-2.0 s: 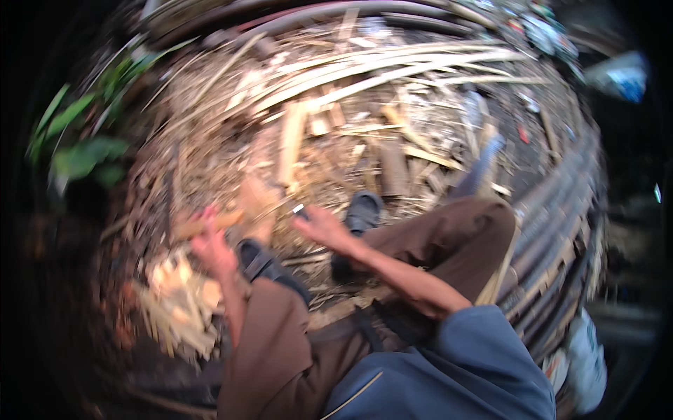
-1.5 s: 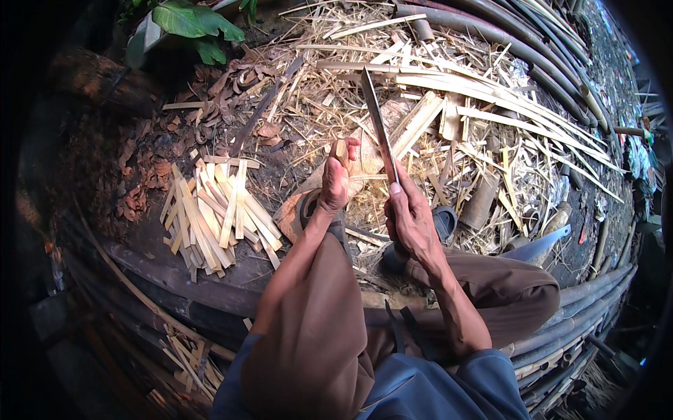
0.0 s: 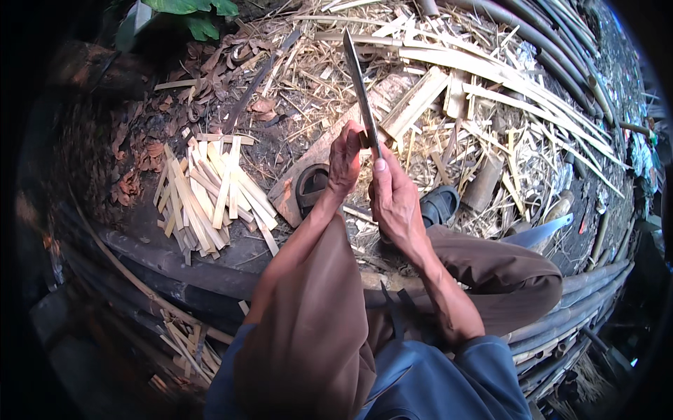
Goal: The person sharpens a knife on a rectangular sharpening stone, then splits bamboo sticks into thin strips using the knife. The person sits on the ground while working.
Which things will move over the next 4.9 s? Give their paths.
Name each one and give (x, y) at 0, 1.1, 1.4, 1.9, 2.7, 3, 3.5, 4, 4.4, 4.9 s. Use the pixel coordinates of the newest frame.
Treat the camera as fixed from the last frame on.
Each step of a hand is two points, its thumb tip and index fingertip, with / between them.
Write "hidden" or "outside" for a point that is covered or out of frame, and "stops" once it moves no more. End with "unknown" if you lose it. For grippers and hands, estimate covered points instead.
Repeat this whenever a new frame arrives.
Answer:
long knife with dark handle: (364, 103) (328, 150) (341, 125) (346, 144) (346, 144) (305, 139) (316, 148) (350, 149) (353, 153) (385, 147)
short flat bamboo piece: (363, 139) (352, 140) (351, 140) (329, 140) (322, 140) (319, 136) (330, 141) (328, 143) (329, 143) (329, 134)
left hand: (352, 128)/(368, 139) (371, 59)/(375, 14) (313, 70)/(316, 70) (305, 120)/(317, 140) (296, 117)/(307, 141) (277, 122)/(288, 141) (281, 125)/(298, 143) (284, 131)/(299, 146) (290, 126)/(305, 145) (319, 116)/(314, 104)
right hand: (380, 161)/(373, 141) (353, 179)/(372, 148) (356, 168)/(374, 145) (346, 176)/(353, 178) (356, 185)/(359, 186) (331, 187)/(337, 186) (336, 194)/(345, 192) (352, 188)/(360, 192) (361, 187)/(365, 189) (388, 180)/(385, 192)

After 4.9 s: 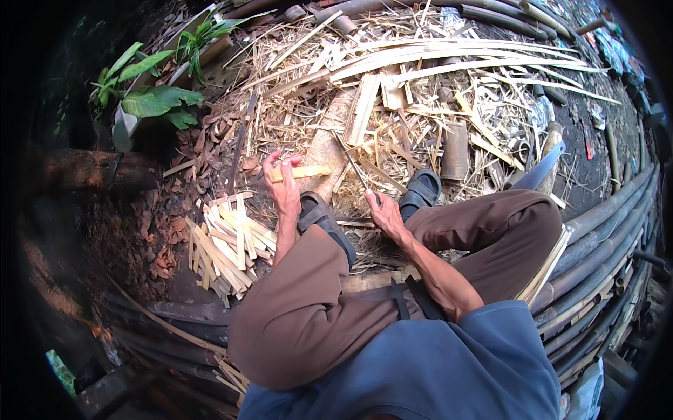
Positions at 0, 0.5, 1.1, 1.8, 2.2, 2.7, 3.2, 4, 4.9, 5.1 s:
long knife with dark handle: (354, 165) (325, 123) (325, 145) (324, 145) (324, 143) (312, 137) (303, 130) (319, 127) (316, 139) (315, 139)
short flat bamboo piece: (300, 172) (308, 158) (333, 167) (336, 165) (336, 165) (331, 163) (325, 157) (327, 165) (334, 165) (333, 165)
left hand: (286, 161)/(281, 154) (317, 155)/(306, 143) (345, 169)/(336, 163) (345, 170)/(338, 154) (345, 169)/(339, 156) (338, 166)/(332, 157) (344, 181)/(310, 148) (339, 165)/(332, 168) (342, 171)/(336, 162) (339, 169)/(337, 160)
right hand: (366, 192)/(371, 203) (353, 180)/(348, 145) (348, 175)/(340, 192) (348, 176)/(343, 195) (345, 178)/(337, 173) (339, 180)/(335, 162) (337, 176)/(333, 161) (346, 167)/(344, 186) (345, 172)/(346, 194) (344, 173)/(339, 185)

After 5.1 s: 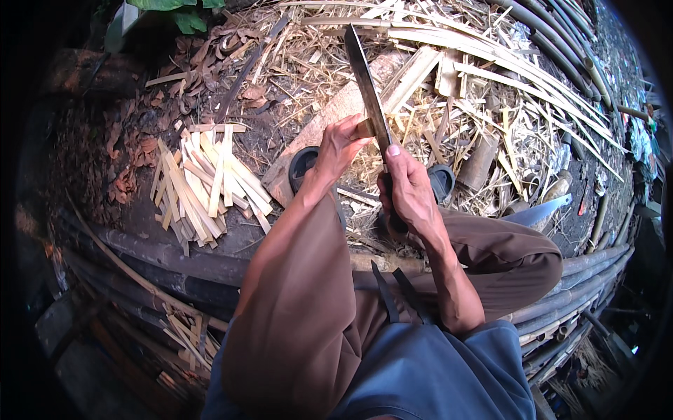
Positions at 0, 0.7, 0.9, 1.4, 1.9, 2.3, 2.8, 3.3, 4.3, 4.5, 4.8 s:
long knife with dark handle: (368, 94) (360, 85) (361, 84) (396, 58) (348, 92) (354, 86) (377, 107) (359, 112) (331, 147) (343, 152) (375, 128)
short flat bamboo piece: (364, 128) (365, 129) (365, 127) (360, 99) (365, 121) (366, 101) (381, 87) (380, 87) (353, 106) (304, 63) (311, 98)
thin bamboo strip: hidden hidden hidden hidden hidden hidden hidden hidden (321, 129) (287, 105) (257, 113)
left hand: (370, 135)/(370, 125) (372, 135)/(368, 125) (366, 132)/(367, 120) (350, 156)/(322, 119) (328, 145)/(316, 129) (378, 107)/(373, 89) (395, 92)/(385, 77) (398, 91)/(381, 81) (356, 78)/(348, 77) (271, 41)/(270, 47) (274, 86)/(276, 96)
right hand: (390, 149)/(374, 158) (385, 155)/(380, 130) (386, 153)/(379, 130) (408, 152)/(408, 110) (381, 140)/(390, 116) (365, 153)/(373, 130) (379, 144)/(383, 130) (368, 147)/(372, 137) (367, 177)/(370, 169) (363, 196)/(373, 185) (377, 184)/(390, 170)

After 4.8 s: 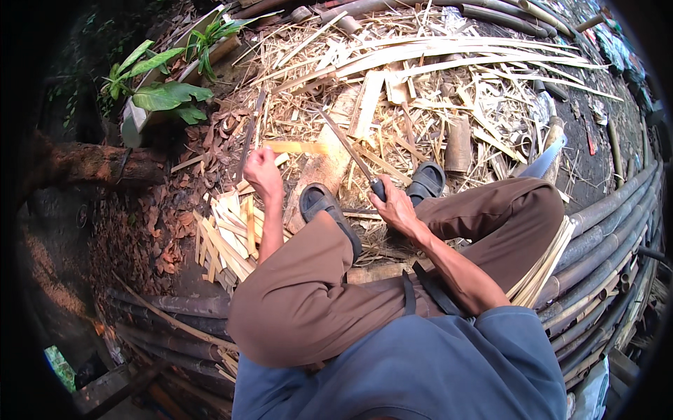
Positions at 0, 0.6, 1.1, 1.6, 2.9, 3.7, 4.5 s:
long knife with dark handle: (351, 153) (293, 178) (321, 177) (334, 174) (330, 181) (304, 177) (321, 190)
short flat bamboo piece: (294, 148) (300, 161) (301, 162) (302, 159) (298, 194) (303, 170) (309, 167)
left hand: (264, 148)/(269, 155) (270, 166)/(278, 172) (279, 166)/(282, 174) (284, 161)/(288, 171) (293, 160)/(319, 177) (278, 178)/(289, 182) (288, 172)/(297, 175)
right hand: (369, 197)/(377, 183) (324, 211)/(331, 206) (336, 203)/(345, 202) (347, 202)/(353, 197) (358, 202)/(368, 204) (338, 213)/(347, 210) (348, 212)/(355, 212)

